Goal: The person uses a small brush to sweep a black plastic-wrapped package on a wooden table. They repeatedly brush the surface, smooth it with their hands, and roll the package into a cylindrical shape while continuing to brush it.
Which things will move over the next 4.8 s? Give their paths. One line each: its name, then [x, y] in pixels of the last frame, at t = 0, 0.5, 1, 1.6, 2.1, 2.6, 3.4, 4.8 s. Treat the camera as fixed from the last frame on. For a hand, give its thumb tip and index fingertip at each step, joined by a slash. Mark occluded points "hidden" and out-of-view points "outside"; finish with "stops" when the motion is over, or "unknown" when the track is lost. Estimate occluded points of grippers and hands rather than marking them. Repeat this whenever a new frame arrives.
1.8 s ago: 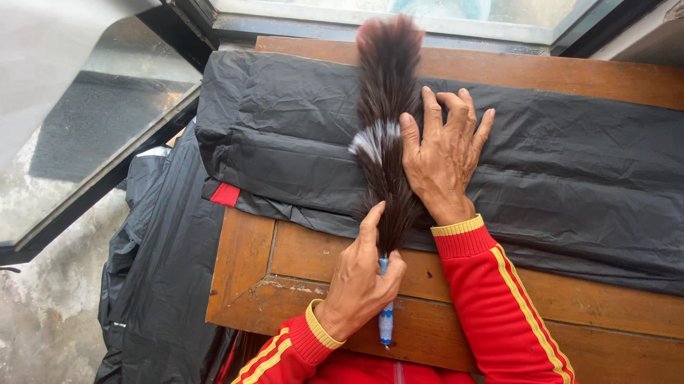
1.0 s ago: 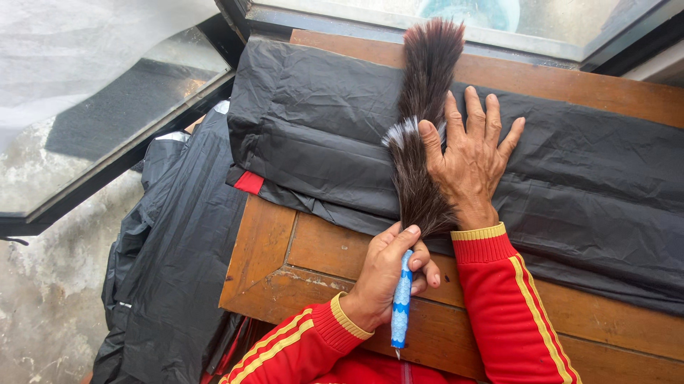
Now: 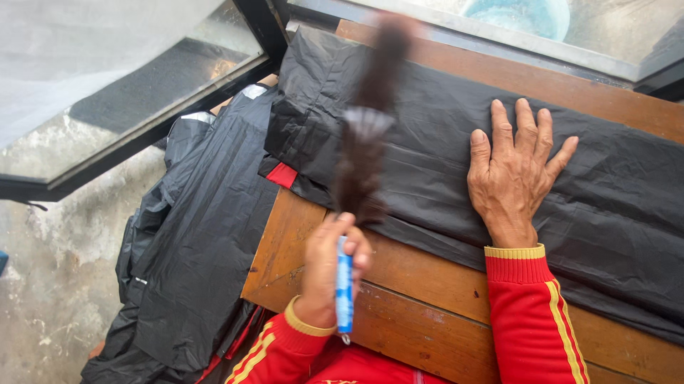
feather duster with blue handle: [361, 162] [492, 124] [489, 140] [558, 200] [530, 200] [682, 243] [529, 228] [682, 281]
folded black rain garment with red patch and silver stripe: [532, 190] [532, 190] [532, 190] [532, 190] [532, 190] [532, 190] [532, 190] [515, 189]
left hand: [352, 215]/[345, 240] [496, 168]/[482, 164] [458, 143]/[477, 112] [445, 138]/[443, 100] [519, 239]/[532, 191] [540, 289]/[563, 207] [525, 272]/[543, 212] [518, 213]/[535, 168]
right hand: [478, 135]/[498, 105] [545, 140]/[528, 105] [466, 177]/[509, 124] [543, 243]/[545, 195] [524, 237]/[540, 190] [665, 277]/outside [530, 263]/[540, 217] [653, 306]/outside

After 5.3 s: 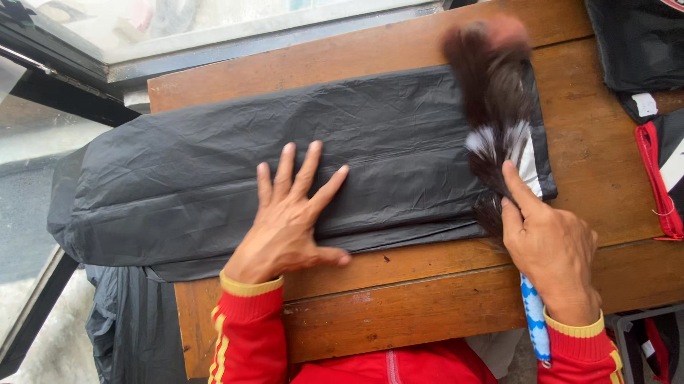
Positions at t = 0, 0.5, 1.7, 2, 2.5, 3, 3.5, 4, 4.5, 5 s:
feather duster with blue handle: [504, 176] [497, 155] [371, 179] [371, 185] [377, 162] [438, 141] [455, 164] [460, 159] [519, 71] [445, 69]
folded black rain garment with red patch and silver stripe: [305, 171] [317, 161] [284, 172] [275, 178] [275, 178] [275, 178] [297, 172] [324, 177] [310, 280] [346, 175]
left hand: [347, 266]/[346, 169] [385, 223]/[386, 167] [352, 236]/[376, 202] [362, 222]/[374, 205] [364, 217]/[375, 217] [375, 216]/[392, 203] [337, 195]/[345, 209] [270, 251]/[283, 212] [183, 219]/[200, 216] [305, 154]/[283, 112]
right hand: [507, 206]/[506, 167] [489, 188]/[505, 145] [389, 204]/[378, 163] [387, 218]/[376, 175] [386, 186]/[383, 144] [439, 171]/[450, 132] [457, 209]/[436, 183] [489, 198]/[457, 182] [553, 163]/[528, 154] [416, 131]/[435, 86]

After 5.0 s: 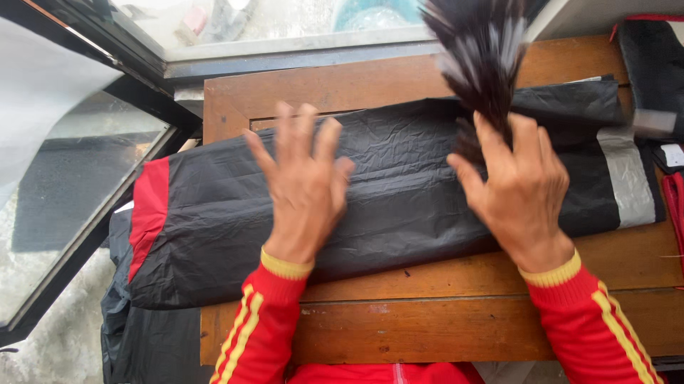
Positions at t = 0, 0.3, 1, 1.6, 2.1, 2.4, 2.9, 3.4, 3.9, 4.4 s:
feather duster with blue handle: [489, 101] [447, 176] [415, 156] [418, 164] [430, 178] [473, 162] [518, 155] [539, 172] [512, 170] [388, 172]
folded black rain garment with red patch and silver stripe: [390, 187] [390, 179] [369, 151] [334, 157] [319, 155] stops
left hand: [347, 164]/[335, 123] [396, 271]/[404, 216] [384, 171]/[373, 128] [395, 166]/[370, 122] [376, 162]/[354, 121] [375, 163]/[356, 118] [374, 163]/[354, 119] [376, 164]/[356, 119] [376, 166]/[356, 119] [377, 167]/[366, 130]
right hand: [454, 155]/[479, 115] [418, 249]/[439, 194] [422, 187]/[412, 151] [425, 200]/[420, 158] [444, 212]/[431, 168] [471, 196]/[475, 155] [513, 191]/[523, 153] [541, 201]/[543, 165] [511, 201]/[513, 161] [402, 202]/[388, 157]

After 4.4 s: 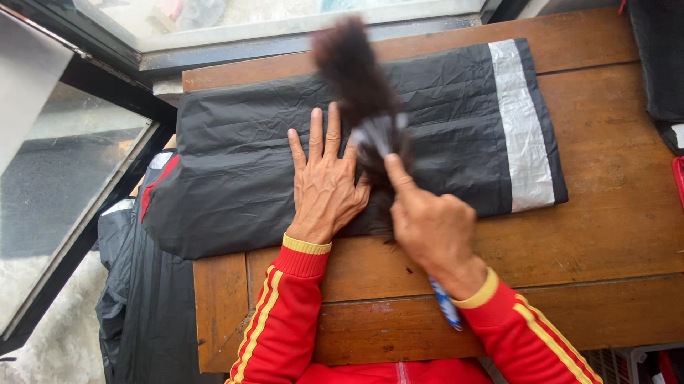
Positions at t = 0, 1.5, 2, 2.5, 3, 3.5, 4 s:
feather duster with blue handle: [387, 169] [494, 161] [560, 164] [521, 167] [379, 179] [373, 181] [382, 200]
folded black rain garment with red patch and silver stripe: [315, 155] [365, 150] [375, 149] [395, 144] stops
left hand: [375, 163]/[361, 122] [389, 164]/[362, 120] [381, 164]/[364, 126] [374, 163]/[359, 126] [371, 149]/[348, 110] [408, 205]/[376, 152] [392, 251]/[383, 212]
right hand: [403, 200]/[387, 153] [500, 200]/[505, 155] [565, 192]/[565, 152] [521, 201]/[527, 158] [388, 213]/[376, 165] [390, 120]/[403, 83] [394, 114]/[403, 90]

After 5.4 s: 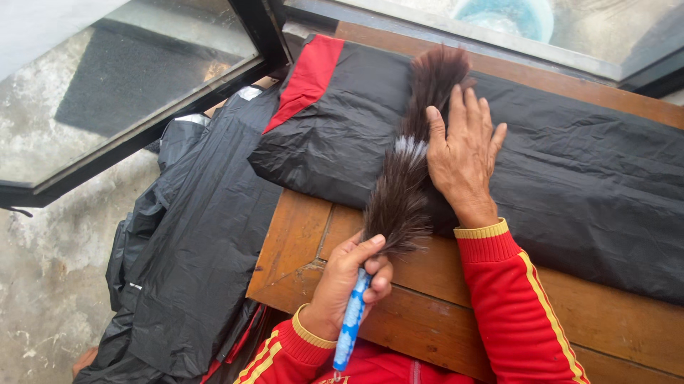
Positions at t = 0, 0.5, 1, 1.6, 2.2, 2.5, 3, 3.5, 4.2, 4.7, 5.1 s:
feather duster with blue handle: [399, 190] [260, 150] [319, 158] [352, 176] [396, 187] [278, 169] [349, 174] [512, 161] [583, 218] [516, 214] [570, 225]
folded black rain garment with red patch and silver stripe: [504, 165] [504, 165] [504, 165] [504, 165] [504, 165] [504, 165] [504, 165] [504, 165] [504, 165] [504, 165] [478, 163]
left hand: [384, 237]/[369, 251] [270, 212]/[267, 244] [297, 205]/[293, 211] [321, 220]/[316, 225] [372, 234]/[357, 243] [279, 206]/[270, 215] [330, 220]/[323, 213] [487, 199]/[493, 206] [471, 146]/[472, 110] [478, 164]/[483, 125] [443, 165]/[473, 122]
right hand: [432, 113]/[455, 88] [423, 121]/[444, 93] [426, 125]/[444, 94] [428, 125]/[447, 96] [440, 127]/[454, 97] [438, 122]/[455, 96] [444, 122]/[457, 99] [486, 151]/[473, 150] [585, 231]/[606, 196] [517, 231]/[527, 183] [560, 242]/[586, 199]

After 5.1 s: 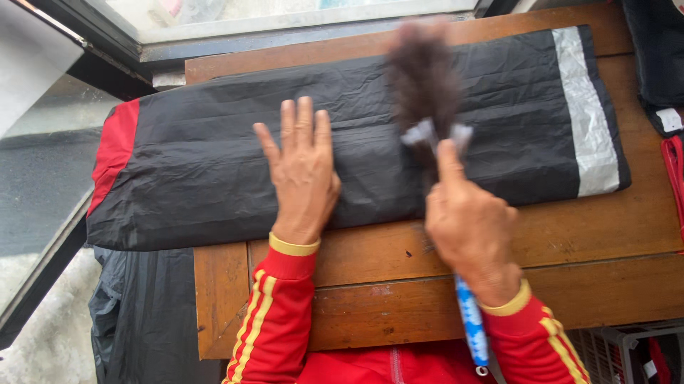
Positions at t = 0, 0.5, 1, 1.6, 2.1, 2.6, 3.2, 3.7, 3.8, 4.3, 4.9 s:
feather duster with blue handle: [442, 171] [568, 154] [461, 174] [365, 179] [444, 154] [559, 139] [440, 147] [582, 133] [530, 150] [517, 146] [375, 166]
folded black rain garment with red patch and silver stripe: [363, 141] [353, 140] [347, 134] [328, 132] [312, 135] [333, 139] [392, 150] [386, 149] stops
left hand: [318, 162]/[322, 112] [374, 151]/[355, 112] [358, 143]/[339, 106] [353, 169]/[351, 125] [351, 169]/[342, 122] [383, 170]/[369, 121] [373, 144]/[355, 107] [372, 142]/[354, 101] [372, 141]/[355, 102] [369, 139]/[353, 100] [390, 176]/[358, 128]
right hand: [440, 190]/[447, 141] [568, 166]/[571, 126] [472, 187]/[459, 143] [378, 191]/[362, 152] [447, 170]/[443, 125] [557, 149]/[560, 112] [434, 159]/[439, 123] [578, 143]/[593, 116] [524, 161]/[537, 129] [521, 157]/[526, 126] [382, 105]/[403, 62]

